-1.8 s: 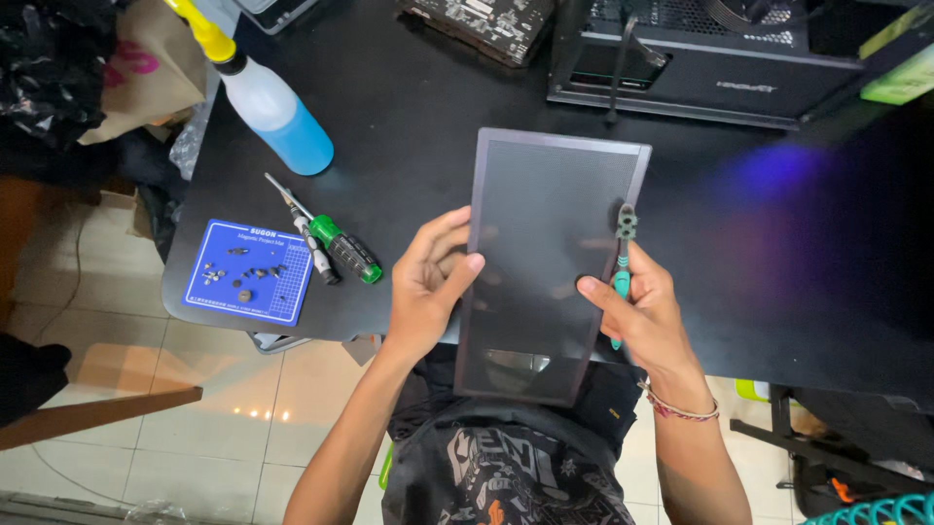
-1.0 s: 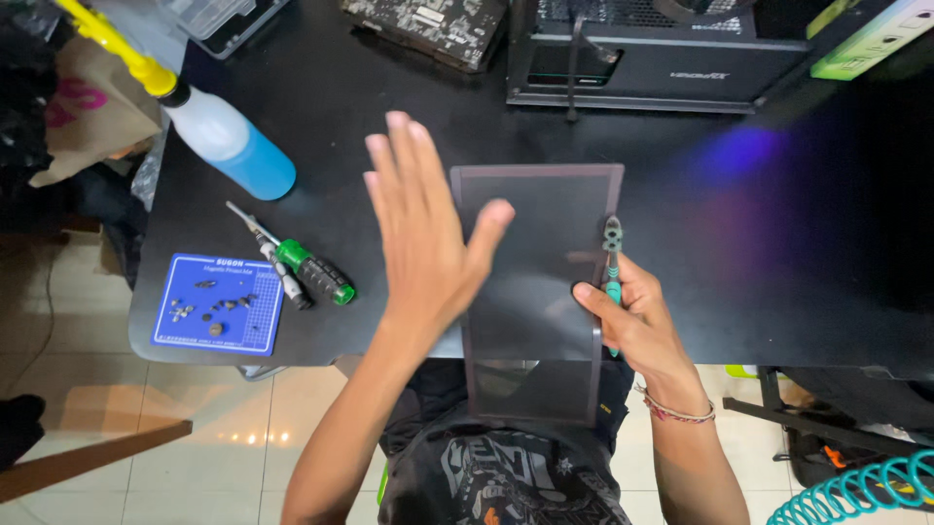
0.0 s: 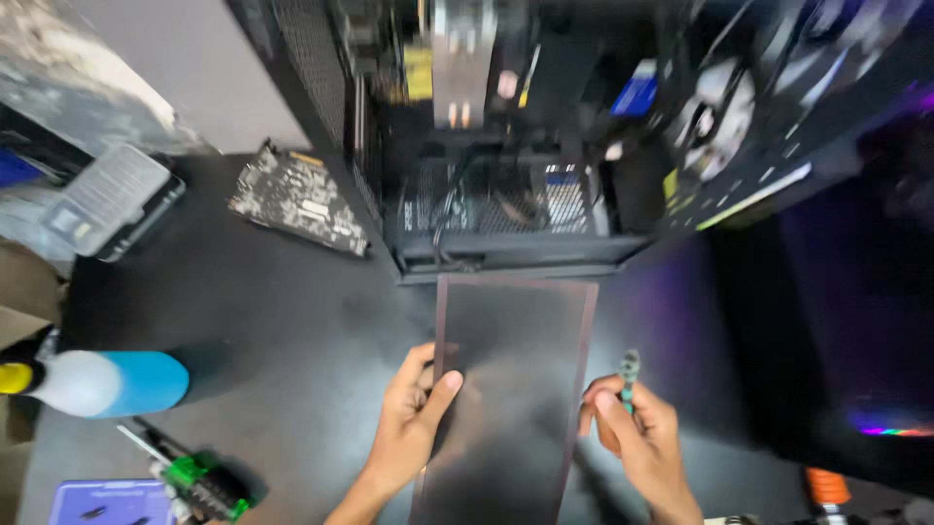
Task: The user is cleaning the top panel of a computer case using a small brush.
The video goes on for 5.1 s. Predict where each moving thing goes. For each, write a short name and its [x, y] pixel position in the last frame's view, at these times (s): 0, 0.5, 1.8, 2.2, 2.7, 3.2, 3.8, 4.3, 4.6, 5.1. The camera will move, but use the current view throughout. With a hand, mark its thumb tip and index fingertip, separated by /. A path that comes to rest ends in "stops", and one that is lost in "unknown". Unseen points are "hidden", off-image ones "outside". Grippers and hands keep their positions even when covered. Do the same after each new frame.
black mesh dust filter: [506, 405] [637, 380] [350, 256] [372, 292] [394, 524] outside hidden outside outside outside
teal and black toothbrush: [626, 397] [830, 341] outside outside outside outside [500, 479] [445, 296] [450, 145] [540, 283]
dark gray computer case with honeycomb top: [518, 131] [518, 131] outside outside [667, 105] [752, 263] [773, 231] stops
left hand: [454, 377]/[459, 351] [525, 341]/[517, 307] [322, 163]/[276, 47] [320, 206]/[295, 97] [319, 394]/[294, 262] outside/[295, 403] outside/[269, 450] [224, 467]/[273, 335] [242, 385]/[255, 287] [157, 322]/[252, 296]
right hand: [605, 397]/[590, 408] [855, 356]/[750, 331] outside outside outside outside [698, 336]/[491, 392] [518, 144]/[597, 201] [652, 18]/[473, 52] [773, 116]/[592, 161]

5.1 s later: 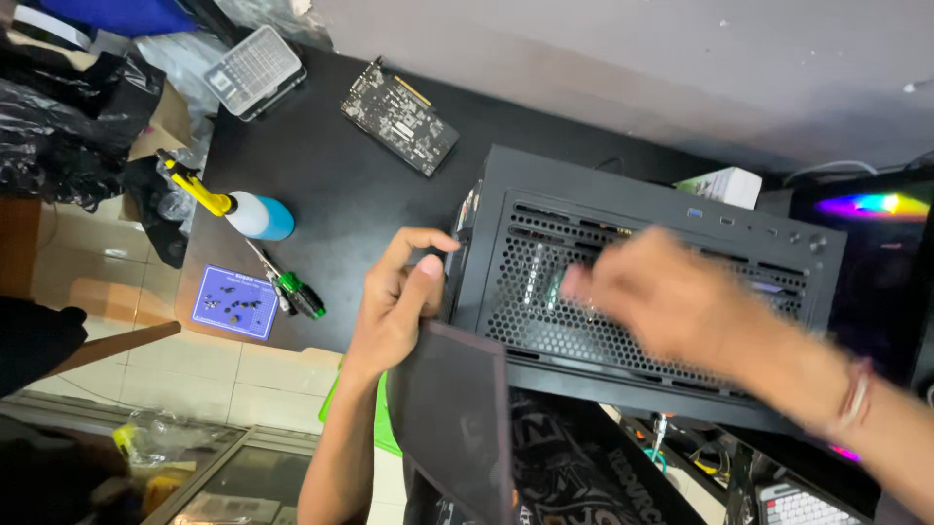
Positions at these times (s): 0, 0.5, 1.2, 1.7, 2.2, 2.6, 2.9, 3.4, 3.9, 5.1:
black mesh dust filter: [445, 423] [476, 439] [503, 398] [528, 336] [558, 286] [590, 266] [603, 261] [571, 361] [531, 365] [478, 354]
teal and black toothbrush: [558, 290] [596, 318] [672, 291] [789, 249] [736, 291] [871, 336] [866, 292] [849, 362] [814, 447] [673, 428]
left hand: [433, 260]/[453, 253] [459, 290]/[468, 283] [531, 311]/[524, 308] [609, 237]/[554, 234] [660, 205]/[616, 215] [707, 235]/[666, 220] [713, 220]/[678, 224] [667, 306]/[627, 309] [584, 261]/[540, 290] [470, 247]/[435, 305]
right hand: [646, 264]/[583, 270] [675, 298]/[628, 306] [751, 295]/[730, 290] [793, 310]/[785, 261] [742, 348]/[764, 304] [834, 379]/[841, 341] [851, 339]/[861, 307] [832, 410]/[842, 377] [808, 489]/[813, 460] [702, 469]/[700, 444]

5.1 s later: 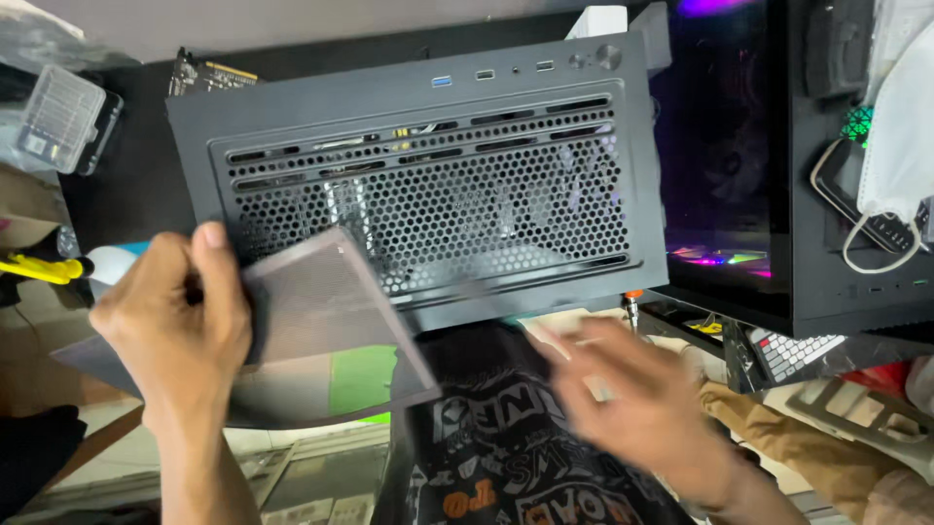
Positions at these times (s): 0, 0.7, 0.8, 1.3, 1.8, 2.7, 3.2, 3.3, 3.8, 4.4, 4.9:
black mesh dust filter: [277, 335] [276, 374] [278, 383] [240, 384] [252, 370] [269, 318] [328, 296] [334, 297] [357, 259] [367, 253] [323, 282]
teal and black toothbrush: [528, 328] [526, 273] [461, 300] [388, 252] [337, 184] [372, 190] [484, 182] [598, 150] [669, 194] [673, 99] [497, 142]
left hand: [203, 228]/[191, 306] [132, 279]/[177, 337] [136, 278]/[176, 336] [115, 277]/[143, 334] [148, 264]/[167, 323] [211, 222]/[172, 280] [308, 203]/[303, 209] [315, 200]/[311, 221] [434, 153]/[406, 164] [448, 177]/[436, 170] [383, 200]/[386, 173]
right hand: [574, 358]/[551, 336] [551, 302]/[521, 282] [506, 324]/[471, 307] [464, 235]/[411, 241] [411, 193]/[336, 193] [463, 228]/[401, 190] [557, 226]/[515, 183] [637, 218]/[599, 164] [706, 234]/[686, 210] [696, 167]/[677, 134] [565, 191]/[532, 155]

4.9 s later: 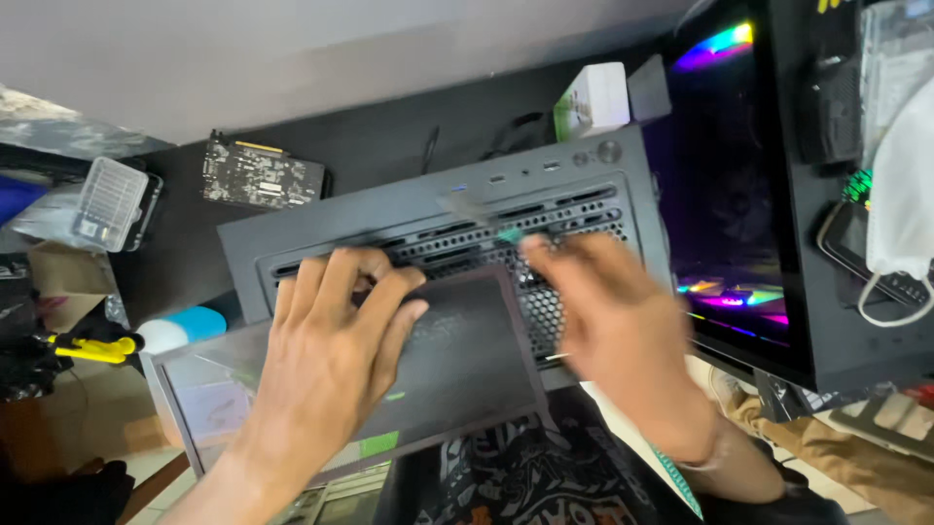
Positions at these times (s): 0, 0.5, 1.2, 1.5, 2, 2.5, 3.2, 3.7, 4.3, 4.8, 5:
black mesh dust filter: [365, 386] [318, 400] [280, 472] [246, 457] [301, 465] [334, 473] [371, 413] [556, 455] [464, 323] [458, 314] [465, 310]
teal and black toothbrush: [514, 236] [475, 230] [367, 388] [343, 365] [415, 342] [439, 402] [723, 345] [724, 363] [703, 278] [619, 248] [621, 237]
left hand: [414, 304]/[414, 277] [328, 319]/[344, 305] [208, 407]/[231, 398] [199, 418]/[224, 383] [243, 415]/[241, 404] [247, 446]/[249, 426] [287, 376]/[285, 365] outside [593, 414]/[600, 389] [327, 350]/[258, 337] [350, 334]/[269, 338]
right hand: [580, 277]/[547, 249] [539, 276]/[487, 236] [461, 336]/[363, 363] [441, 329]/[352, 360] [508, 318]/[430, 337] [536, 388]/[454, 403] [793, 374]/[746, 348] [791, 396]/[746, 369] [673, 308]/[637, 262] [622, 278]/[643, 286] [615, 275]/[655, 295]

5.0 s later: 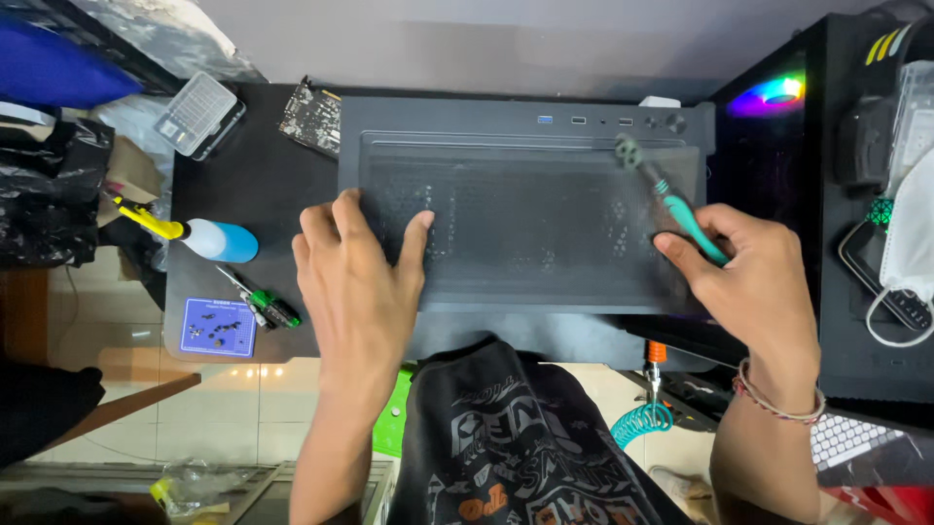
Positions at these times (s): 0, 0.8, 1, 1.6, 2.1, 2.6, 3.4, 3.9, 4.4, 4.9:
black mesh dust filter: [525, 229] [518, 217] [518, 228] [491, 285] [474, 298] [566, 304] [549, 381] [511, 383] [439, 336] [408, 303]
teal and black toothbrush: [673, 204] [672, 202] [676, 222] [762, 285] [762, 305] [734, 274] [730, 300] [690, 288] [581, 197] [468, 185]
left hand: [426, 218]/[358, 202] [390, 203]/[348, 178] [382, 212]/[346, 183] [372, 242]/[344, 218] [349, 245]/[320, 223] [559, 209]/[595, 180] [615, 337]/[609, 313] [532, 301]/[517, 315] [424, 305]/[425, 317] [373, 290]/[376, 295]
right hand: [659, 239]/[691, 263] [662, 237]/[687, 191] [674, 248]/[689, 198] [785, 314]/[773, 291] [798, 333]/[777, 304] [768, 302]/[751, 277] [782, 318]/[745, 291] [732, 305]/[698, 280] [637, 199]/[610, 208] [516, 149]/[487, 175]

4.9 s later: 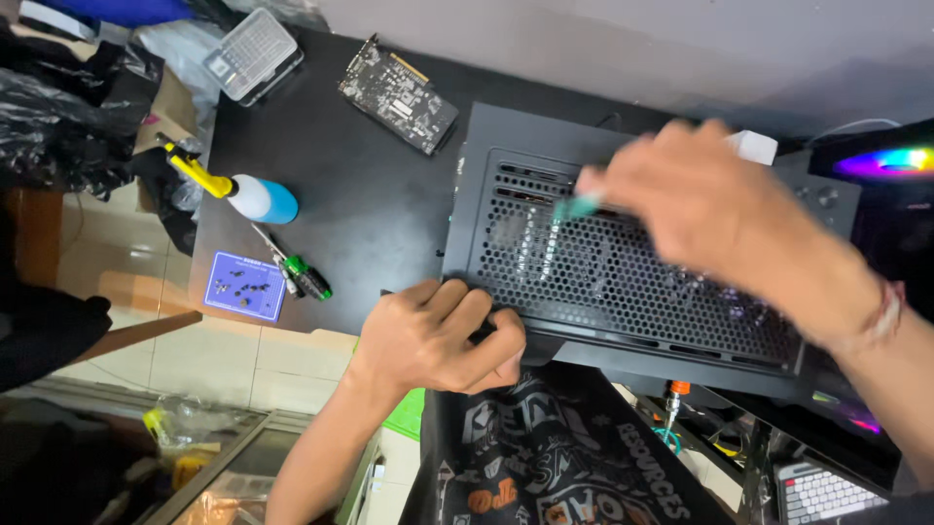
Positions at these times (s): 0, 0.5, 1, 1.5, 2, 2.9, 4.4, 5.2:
black mesh dust filter: [525, 350] [516, 343] [549, 342] [704, 359] [709, 317] [635, 347] [608, 364] [508, 365]
teal and black toothbrush: [575, 209] [591, 151] [743, 215] [868, 271] [834, 348] [845, 263] [814, 322] [618, 279]
left hand: [487, 328]/[490, 334] [501, 310]/[485, 312] [645, 290]/[621, 283] [784, 308]/[756, 307] [741, 200]/[711, 213] [695, 269]/[658, 269] [655, 246]/[629, 240] [493, 286]/[462, 291]
right hand: [642, 184]/[597, 202] [631, 126]/[607, 135] [813, 239]/[762, 210] [921, 303]/[897, 268] [891, 379]/[851, 343] [921, 291]/[868, 262] [901, 345]/[830, 320] [696, 277]/[637, 276]

